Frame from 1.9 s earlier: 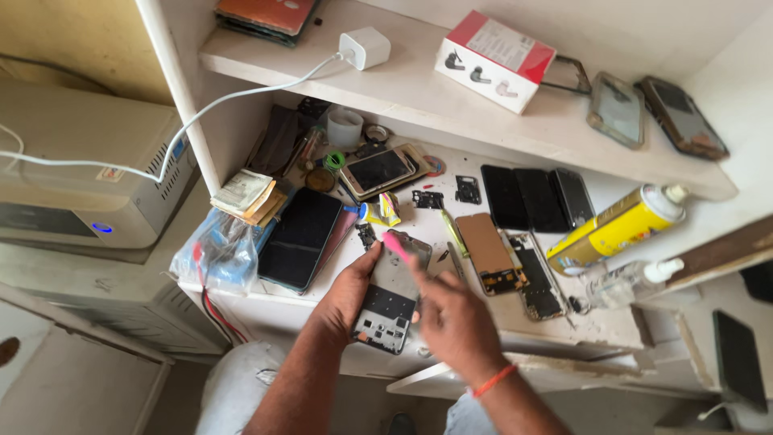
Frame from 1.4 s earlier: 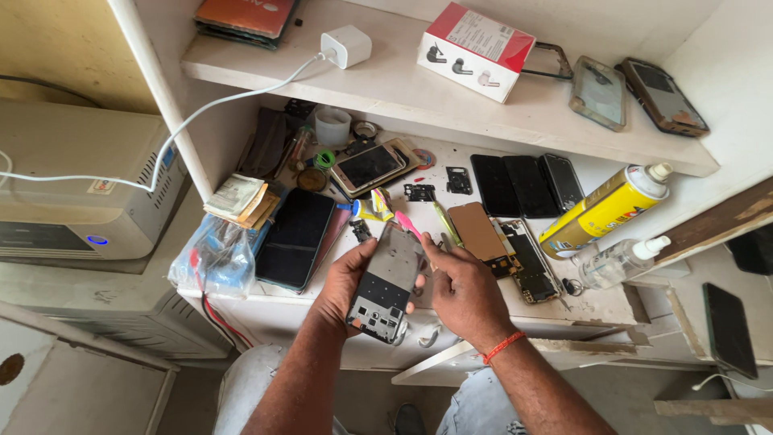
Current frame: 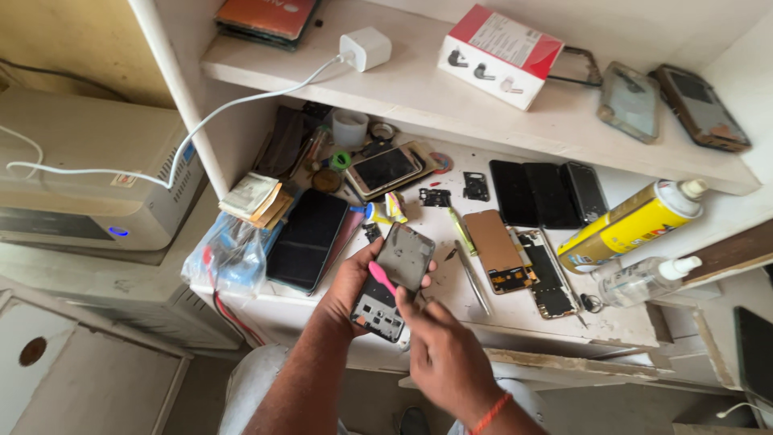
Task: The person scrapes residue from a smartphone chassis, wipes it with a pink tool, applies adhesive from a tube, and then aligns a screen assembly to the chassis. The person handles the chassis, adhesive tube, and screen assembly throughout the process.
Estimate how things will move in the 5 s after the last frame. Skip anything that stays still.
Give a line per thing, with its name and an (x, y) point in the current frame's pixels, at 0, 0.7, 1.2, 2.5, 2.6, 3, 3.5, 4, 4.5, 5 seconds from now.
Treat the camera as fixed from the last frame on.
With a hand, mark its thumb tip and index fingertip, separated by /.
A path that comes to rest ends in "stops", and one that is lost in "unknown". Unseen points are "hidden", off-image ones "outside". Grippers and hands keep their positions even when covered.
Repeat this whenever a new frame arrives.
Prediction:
pink toothbrush: (396, 292) (385, 337) (405, 344) (419, 243) (417, 244) (436, 242) (442, 284) (412, 346) (402, 284) (506, 241)
left hand: (379, 239)/(417, 246) (376, 232)/(417, 235) (372, 231)/(414, 236) (391, 234)/(423, 258) (389, 239)/(419, 259) (392, 237)/(427, 256) (383, 232)/(421, 244) (373, 230)/(416, 233) (381, 233)/(427, 246) (364, 229)/(408, 233)
right hand: (416, 334)/(396, 288) (415, 381)/(387, 339) (434, 391)/(409, 345) (432, 282)/(420, 243) (433, 281)/(418, 243) (445, 278)/(435, 241) (458, 328)/(448, 283) (434, 388)/(416, 348) (416, 324)/(403, 279) (507, 264)/(507, 229)

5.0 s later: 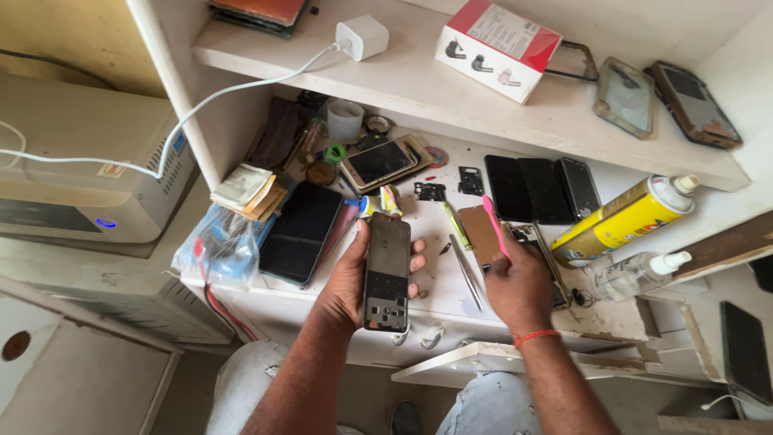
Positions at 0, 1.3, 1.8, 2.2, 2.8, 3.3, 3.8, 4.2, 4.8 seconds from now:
gray and black phone chassis: (386, 272) (461, 223) (407, 209) (390, 277) (416, 275) (415, 268) stops
pink toothbrush: (500, 236) (512, 254) stops
yellow adhesive tube: (379, 204) (379, 204) (379, 204) (383, 209) (490, 285) (454, 325) (445, 326) (424, 334) (436, 355)
small blue tube cap: (350, 203) (350, 203) (350, 203) (355, 206) (494, 297) (442, 352) (442, 366) (404, 382) (440, 395)
left hand: (358, 223)/(402, 227) (486, 240)/(471, 178) (429, 201)/(397, 170) (344, 242)/(368, 240) (417, 264)/(369, 225) (390, 269)/(364, 242) (450, 306)/(440, 313) (418, 315)/(414, 316) (431, 315)/(436, 327)
right hand: (501, 259)/(501, 224) (479, 236)/(434, 222) (462, 213)/(424, 195) (393, 202)/(411, 214) (491, 285)/(491, 272) (471, 319)/(473, 310) (452, 300)/(446, 299) (436, 322)/(434, 303) (453, 340)/(449, 332)

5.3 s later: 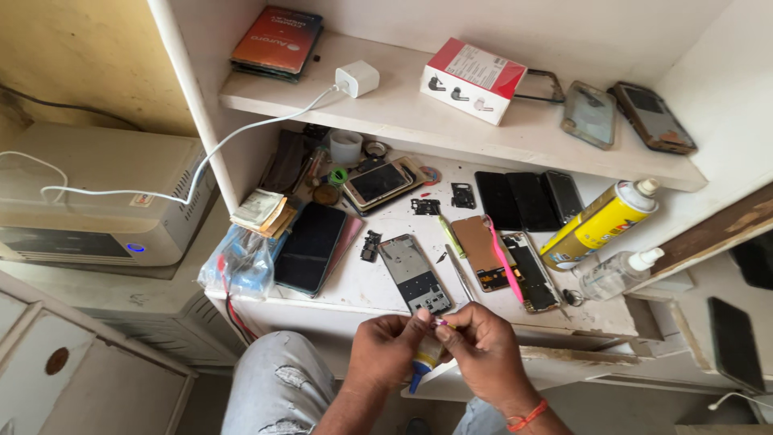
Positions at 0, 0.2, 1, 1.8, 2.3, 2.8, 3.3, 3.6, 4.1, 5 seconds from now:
gray and black phone chassis: (414, 275) (414, 275) (414, 275) (414, 275) (414, 275) (420, 262) (411, 271) (417, 270) (413, 289) (416, 292)
yellow adhesive tube: (428, 348) (428, 353) (452, 339) (521, 301) (463, 289) (457, 280) (474, 280) (474, 269) (450, 262) (446, 260)
small blue tube cap: (414, 383) (418, 385) hidden hidden (368, 267) stops
left hand: (427, 312)/(430, 335) (428, 319)/(430, 345) (431, 343)/(427, 338) (359, 270)/(359, 298) (384, 280)/(365, 271) (425, 263)/(384, 262) (398, 260)/(397, 251) (404, 252)/(415, 251) (384, 249)/(427, 259) (391, 253)/(429, 249)
right hand: (441, 329)/(443, 325) (448, 337)/(443, 332) (474, 340)/(454, 336) (526, 309)/(514, 287) (463, 300)/(461, 277) (456, 288)/(455, 268) (479, 287)/(470, 267) (484, 277)/(471, 256) (446, 274)/(447, 250) (443, 277)/(445, 247)

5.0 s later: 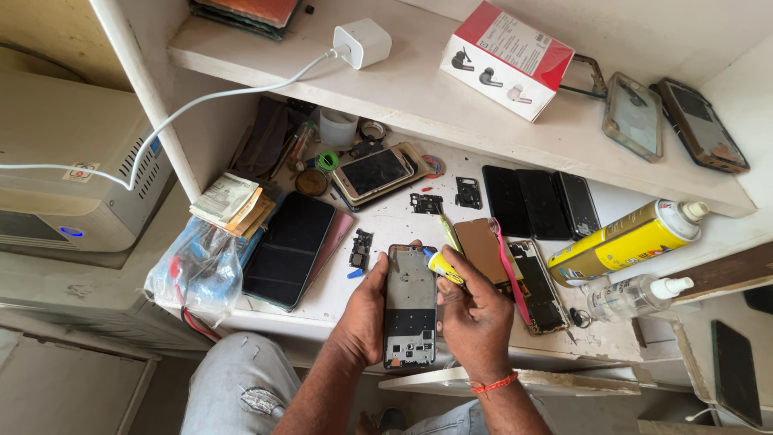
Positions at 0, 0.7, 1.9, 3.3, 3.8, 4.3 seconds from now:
yellow adhesive tube: (446, 268) (447, 269) (453, 268) (461, 269) stops
left hand: (382, 252)/(424, 249) (385, 254)/(426, 255) (389, 256)/(430, 258) (393, 254)/(433, 264) (392, 254)/(433, 265) (397, 253)/(435, 273)
right hand: (439, 283)/(445, 251) (443, 284)/(447, 252) (461, 286)/(455, 252) (466, 283)/(465, 256) stops

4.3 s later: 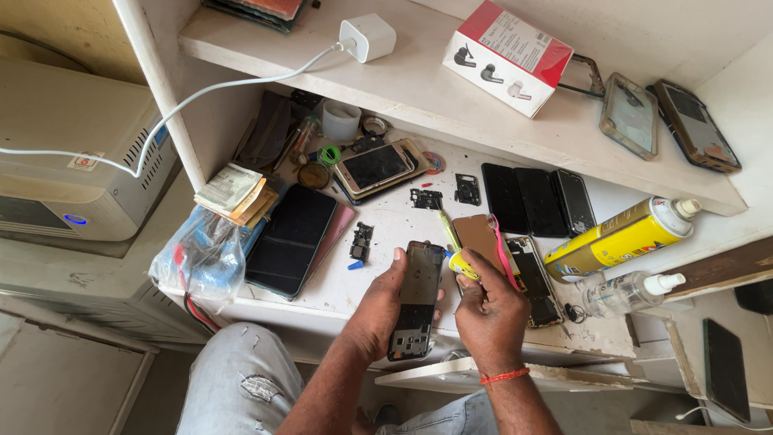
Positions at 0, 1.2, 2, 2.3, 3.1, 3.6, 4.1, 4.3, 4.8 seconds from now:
yellow adhesive tube: (464, 266) (464, 268) (464, 268) (461, 275) (465, 272) (463, 271) (461, 275) (460, 278) (458, 282)
right hand: (467, 279)/(467, 251) (475, 284)/(469, 254) (474, 283)/(469, 253) (473, 292)/(463, 260) (477, 288)/(469, 257) (476, 285)/(468, 256) (474, 292)/(466, 261) (474, 295)/(465, 263) (473, 299)/(461, 267)

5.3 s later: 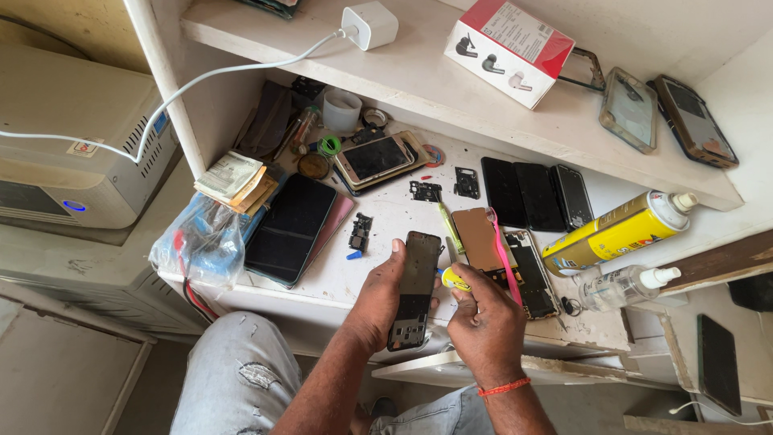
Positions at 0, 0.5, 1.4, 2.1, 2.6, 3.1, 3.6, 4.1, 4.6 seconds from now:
gray and black phone chassis: (415, 290) (413, 290) (413, 288) (412, 288) (411, 286) (408, 283) (405, 280) stops
yellow adhesive tube: (454, 279) (452, 284) (452, 291) (451, 298) (449, 303) (448, 308) (444, 313) (443, 319) (442, 325)
left hand: (396, 240)/(432, 263) (392, 239)/(430, 265) (390, 238)/(432, 269) (387, 236)/(430, 263) (384, 235)/(428, 254) (380, 234)/(423, 250) (376, 231)/(422, 248) stops
right hand: (467, 294)/(458, 264) (464, 297)/(457, 267) (465, 304)/(455, 275) (468, 315)/(455, 281) (469, 319)/(453, 286) (466, 321)/(453, 290) (463, 326)/(447, 296) (459, 331)/(446, 302) (460, 335)/(446, 307)

